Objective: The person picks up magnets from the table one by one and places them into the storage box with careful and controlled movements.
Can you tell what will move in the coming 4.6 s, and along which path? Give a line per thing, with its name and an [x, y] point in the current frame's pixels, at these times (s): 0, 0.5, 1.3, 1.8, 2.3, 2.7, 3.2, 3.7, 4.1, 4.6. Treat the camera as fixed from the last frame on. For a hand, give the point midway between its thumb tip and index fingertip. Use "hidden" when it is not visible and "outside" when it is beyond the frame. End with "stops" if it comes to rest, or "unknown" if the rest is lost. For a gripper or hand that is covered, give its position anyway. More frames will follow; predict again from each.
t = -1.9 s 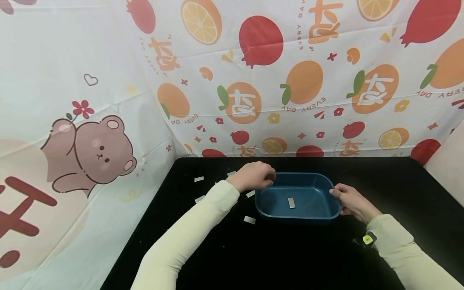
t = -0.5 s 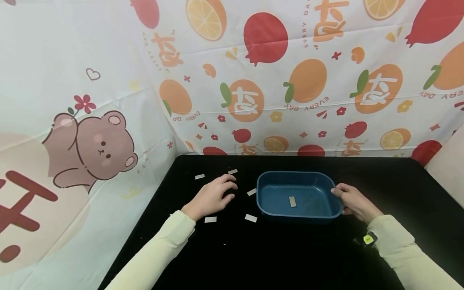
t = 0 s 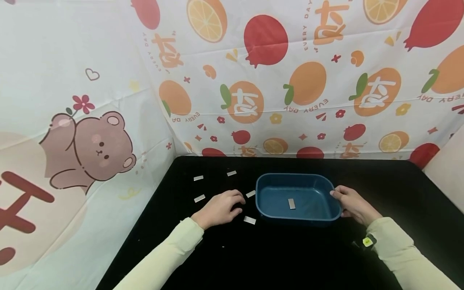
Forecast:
small silver rectangular magnet: [249, 220] [249, 220] [251, 220] [250, 219] [250, 217] [250, 217] [249, 216] [247, 211] [243, 206] [240, 202]
left hand: [231, 208] [233, 214] [236, 219] [234, 220] [234, 221] [234, 221] [234, 220] [232, 215] [228, 209] [225, 205]

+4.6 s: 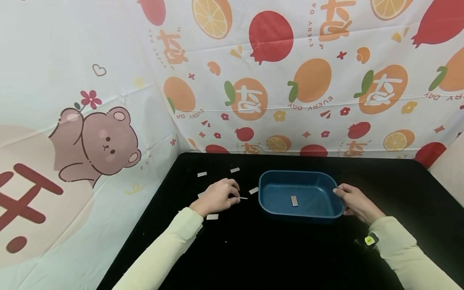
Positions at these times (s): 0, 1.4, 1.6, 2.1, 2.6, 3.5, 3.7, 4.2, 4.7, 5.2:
small silver rectangular magnet: [243, 198] [243, 187] [243, 185] [249, 182] [259, 181] [271, 183] [269, 181] [269, 181] [272, 183] [282, 180]
left hand: [228, 201] [227, 190] [227, 187] [232, 184] [242, 183] [257, 182] [256, 179] [255, 180] [259, 181] [269, 178]

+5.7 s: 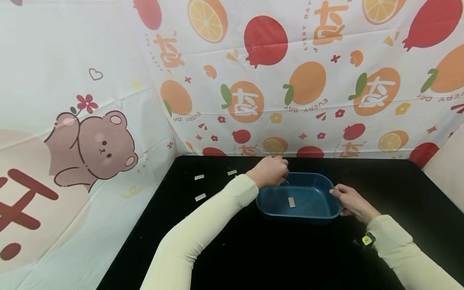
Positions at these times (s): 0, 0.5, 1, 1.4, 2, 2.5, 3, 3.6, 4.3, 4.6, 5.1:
small silver rectangular magnet: [286, 181] [287, 186] [287, 188] [288, 190] [289, 192] [289, 194] [285, 200] [283, 203] stops
left hand: [273, 181] [274, 185] [275, 186] [276, 188] [276, 190] [276, 192] [275, 195] [269, 198] [266, 188] [263, 182] [252, 176]

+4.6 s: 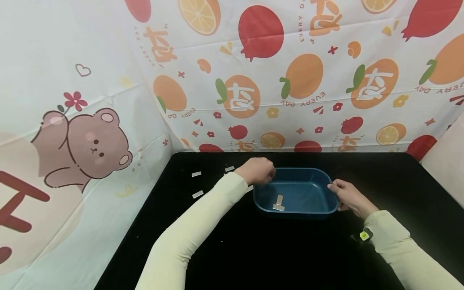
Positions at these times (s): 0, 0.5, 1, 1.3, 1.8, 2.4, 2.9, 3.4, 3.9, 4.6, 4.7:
left hand: [260, 179] [249, 173] [234, 169] [224, 169] [211, 168] [212, 170] stops

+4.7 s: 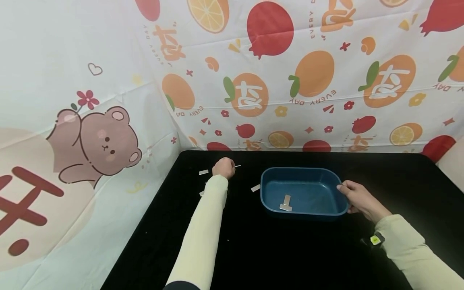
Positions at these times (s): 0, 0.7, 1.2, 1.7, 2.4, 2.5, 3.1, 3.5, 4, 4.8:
small silver rectangular magnet: [237, 166] [241, 165] [238, 162] [237, 163] [238, 164] [239, 164] [244, 164] [249, 165] [262, 165] [276, 170]
left hand: [221, 169] [226, 168] [223, 166] [222, 167] [223, 169] [224, 169] [229, 168] [234, 169] [247, 168] [260, 171]

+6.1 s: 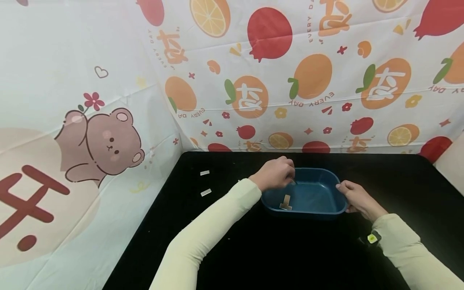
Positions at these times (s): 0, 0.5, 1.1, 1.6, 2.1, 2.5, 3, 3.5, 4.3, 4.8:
small silver rectangular magnet: [294, 181] [295, 184] [295, 186] [293, 189] stops
left hand: [281, 181] [283, 184] [283, 186] [283, 188] [282, 190] [282, 188] [278, 184] [269, 178] [250, 163] [237, 166]

